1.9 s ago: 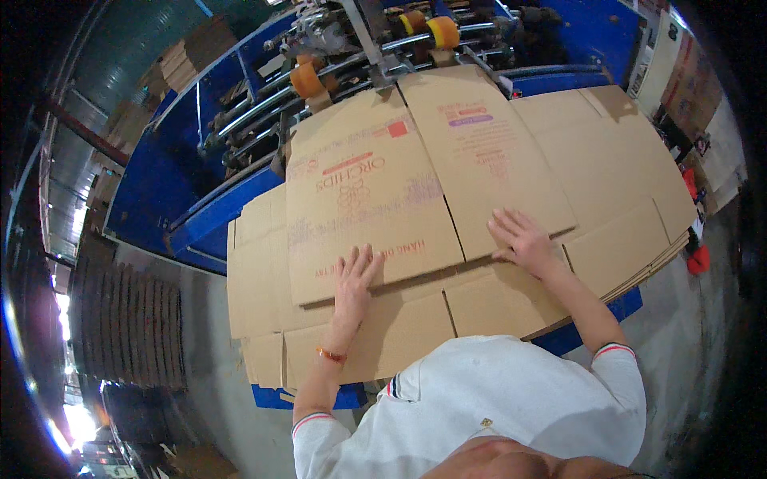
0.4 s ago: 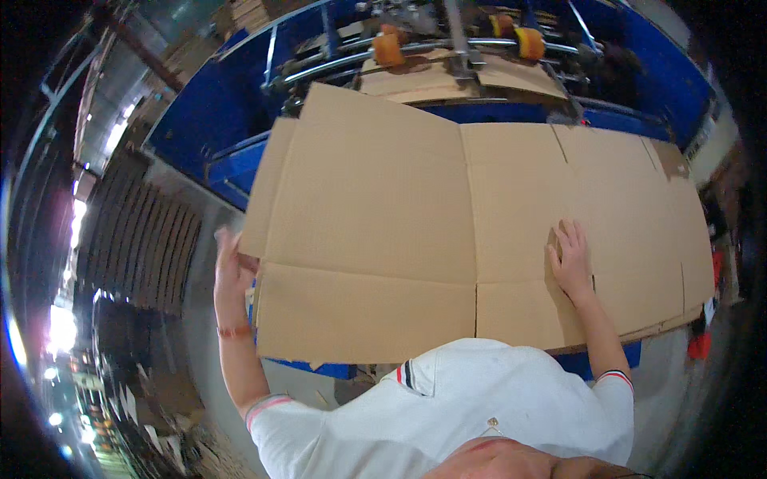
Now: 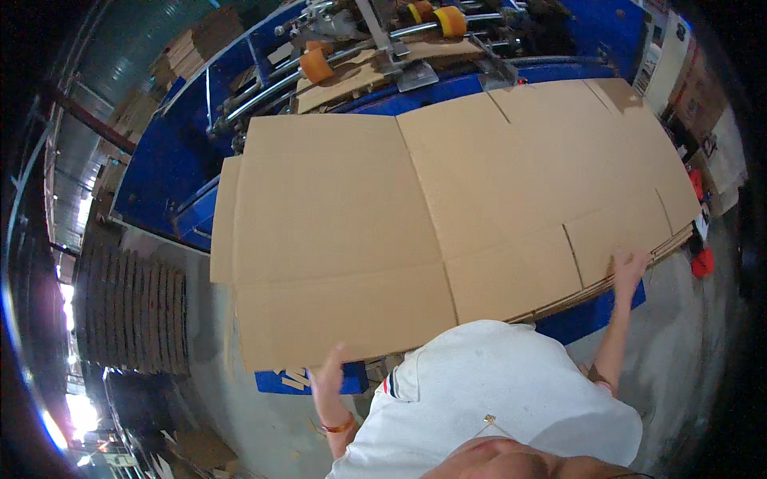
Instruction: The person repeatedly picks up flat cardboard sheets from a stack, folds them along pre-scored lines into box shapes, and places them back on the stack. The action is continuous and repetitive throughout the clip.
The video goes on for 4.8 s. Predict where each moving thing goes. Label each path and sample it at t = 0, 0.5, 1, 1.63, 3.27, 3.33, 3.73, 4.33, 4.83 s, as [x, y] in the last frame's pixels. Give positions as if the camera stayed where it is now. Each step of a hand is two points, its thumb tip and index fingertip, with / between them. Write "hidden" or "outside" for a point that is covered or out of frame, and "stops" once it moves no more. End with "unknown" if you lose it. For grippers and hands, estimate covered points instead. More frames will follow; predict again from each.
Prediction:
printed cardboard box sheet: [443, 216] [427, 205] [443, 188] [419, 179] [483, 213] [483, 213] [477, 215] [483, 215] [489, 215]
left hand: [321, 355]/[309, 344] [234, 295]/[231, 292] [350, 291]/[348, 263] [390, 282]/[409, 252] [463, 110]/[459, 113] [468, 107]/[462, 108] [460, 116]/[455, 118] [467, 121]/[463, 126] [443, 154]/[454, 162]
right hand: [622, 254]/[634, 248] [655, 265]/[652, 256] [558, 230]/[561, 201] [503, 258]/[506, 222] [500, 120]/[503, 130] [500, 118]/[500, 128] [511, 109]/[512, 121] [526, 150]/[522, 172] [538, 182]/[543, 209]

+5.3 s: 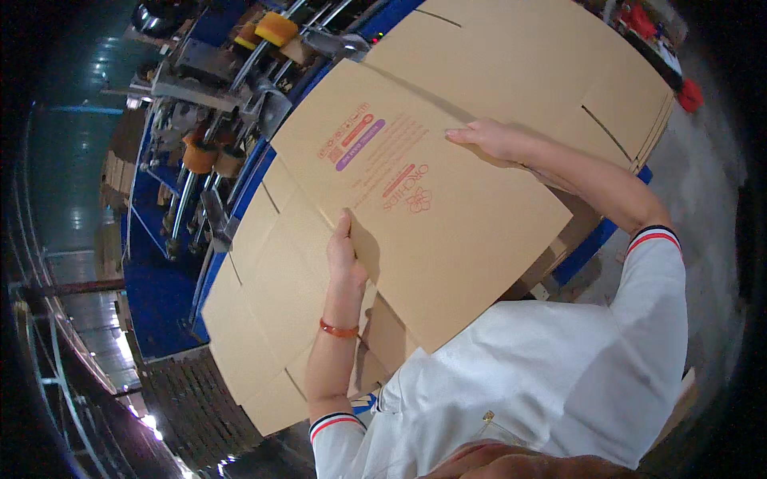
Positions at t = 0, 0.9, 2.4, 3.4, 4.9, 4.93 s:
printed cardboard box sheet: [401, 222] [328, 260] [314, 247] [230, 155] stops
printed cardboard box sheet: [515, 90] [515, 90] [515, 90] [340, 282] [326, 298] [323, 301]
left hand: [343, 213]/[354, 211] [282, 420]/[289, 415] [356, 319]/[357, 295] [266, 344]/[264, 354] [265, 397]/[257, 395] [266, 394]/[259, 393]
right hand: [445, 136]/[452, 148] [465, 227]/[448, 187] [475, 214]/[433, 206] [398, 86]/[393, 71] [653, 157]/[646, 149] [653, 159]/[646, 150]

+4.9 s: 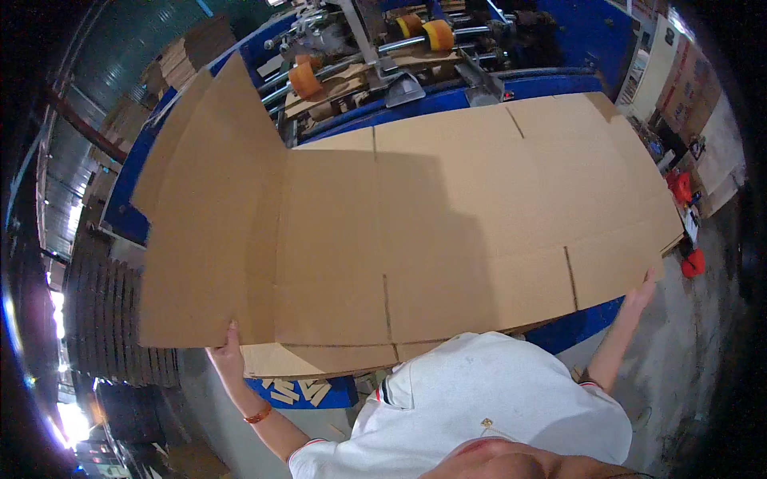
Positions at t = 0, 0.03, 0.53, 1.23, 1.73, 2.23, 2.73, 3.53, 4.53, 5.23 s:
printed cardboard box sheet: [413, 234] [414, 232] [423, 198] [390, 129] [357, 92] [357, 92] [357, 92] hidden hidden hidden
printed cardboard box sheet: [336, 359] [336, 359] [336, 359] [336, 359] [370, 253] [355, 255] [339, 252] [374, 287] [424, 275] [443, 240]
left hand: [231, 323]/[221, 317] [234, 321]/[224, 316] [366, 311]/[385, 277] [358, 191]/[365, 166] [248, 285]/[242, 296] [238, 273]/[235, 295] [250, 282]/[241, 297] [278, 334]/[262, 347] [231, 356]/[213, 345] [353, 310]/[362, 279]
right hand: [655, 268]/[651, 262] [655, 268]/[652, 261] [511, 269]/[522, 227] [461, 170]/[462, 142] [503, 187]/[503, 170] [506, 187]/[506, 171] [512, 185]/[513, 169] [623, 228]/[628, 226] [656, 281]/[652, 276] [561, 241]/[573, 213]

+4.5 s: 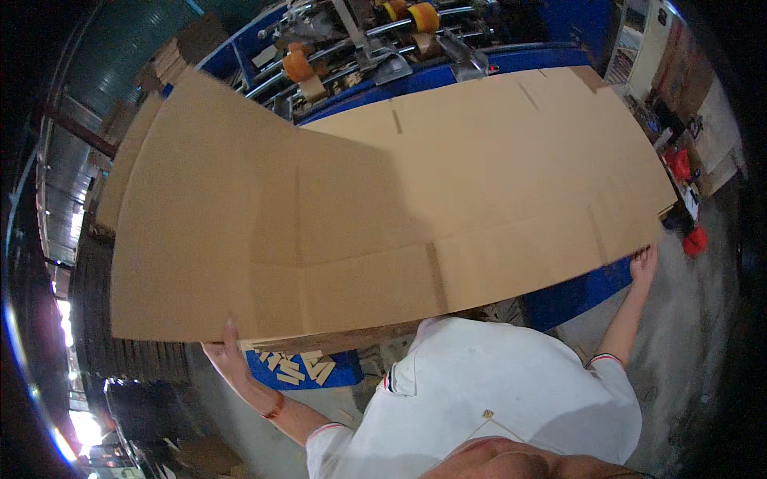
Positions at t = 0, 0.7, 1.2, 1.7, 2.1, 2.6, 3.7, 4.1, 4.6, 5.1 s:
printed cardboard box sheet: [401, 210] [409, 161] [408, 149] [368, 131] [363, 135] [369, 107] [330, 85] [330, 85] hidden hidden
printed cardboard box sheet: hidden [442, 277] [442, 277] [442, 277] [442, 277] [442, 277] [406, 210] [397, 214] [408, 184] [407, 188]
left hand: [229, 319]/[212, 312] [346, 273]/[353, 240] [359, 260]/[376, 227] [354, 205]/[370, 176] [358, 178]/[363, 157] [343, 161]/[325, 144] [295, 335]/[275, 325] [234, 305]/[220, 298] [305, 288]/[290, 267] [363, 297]/[376, 263]
right hand: [650, 242]/[647, 238] [541, 189]/[548, 159] [470, 238]/[464, 208] [460, 174]/[446, 153] [450, 148]/[441, 122] [470, 107]/[482, 80] [616, 231]/[630, 229] [639, 253]/[635, 248] [544, 204]/[545, 179] [487, 257]/[474, 237]

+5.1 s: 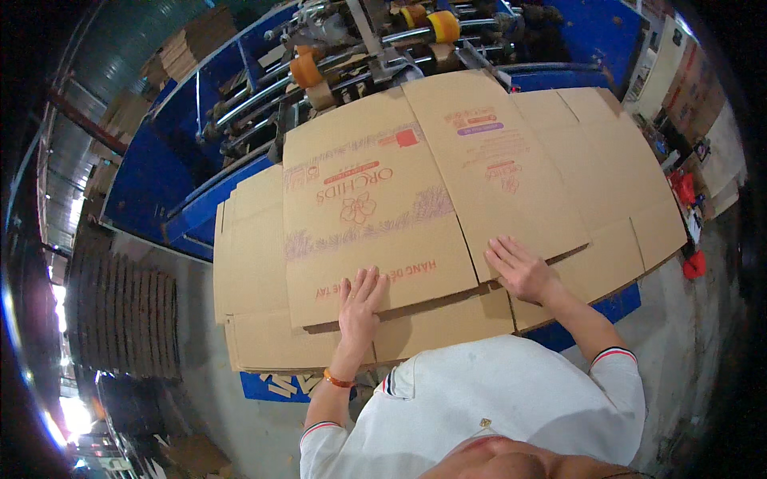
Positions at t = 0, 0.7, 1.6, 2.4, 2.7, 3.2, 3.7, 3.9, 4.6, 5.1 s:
printed cardboard box sheet: [425, 198] [424, 190] [399, 153] [362, 104] [362, 104] [362, 104] [362, 104] hidden hidden hidden
printed cardboard box sheet: [449, 317] [449, 317] [449, 317] [385, 264] [379, 273] [410, 251] [429, 246] [440, 237] [420, 208] [425, 214]
left hand: [368, 311]/[384, 276] [369, 294]/[391, 267] [351, 212]/[360, 187] [227, 295]/[218, 306] [193, 312]/[198, 309] [257, 366]/[239, 353] [268, 318]/[260, 309] [344, 325]/[346, 297] [367, 307]/[376, 273] [277, 212]/[284, 228]
right hand: [503, 275]/[491, 253] [556, 233]/[539, 203] [514, 159]/[508, 141] [538, 161]/[538, 149] [545, 212]/[543, 197] [659, 290]/[654, 289] [626, 273]/[633, 264] [559, 275]/[570, 250] [505, 259]/[503, 234] [536, 131]/[526, 144]

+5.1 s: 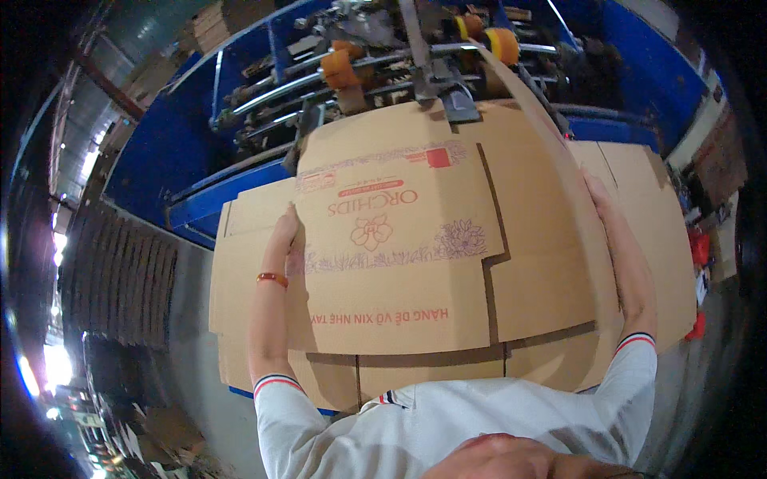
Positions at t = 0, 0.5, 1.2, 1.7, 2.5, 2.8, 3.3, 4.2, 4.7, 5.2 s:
printed cardboard box sheet: [449, 234] [448, 226] [433, 238] [419, 175] [415, 141] [377, 106] [377, 106] [377, 106] hidden hidden
printed cardboard box sheet: [443, 369] [443, 369] [443, 369] [443, 369] [443, 369] [443, 369] [443, 369] [324, 291] [381, 265] [433, 267]
left hand: [289, 201]/[293, 219] [289, 205]/[288, 227] [399, 340]/[394, 303] [428, 259]/[429, 225] [420, 203]/[405, 174] [308, 162]/[289, 150] [195, 214]/[212, 218] [223, 248]/[215, 263] [256, 286]/[224, 295] [225, 366]/[222, 360]
right hand: [581, 165]/[568, 176] [574, 175]/[579, 194] [526, 339]/[529, 305] [523, 234]/[521, 205] [517, 179]/[523, 153] [525, 151]/[539, 130] [552, 156]/[557, 146] [532, 152]/[536, 148] [539, 172]/[545, 158] [640, 316]/[654, 318]

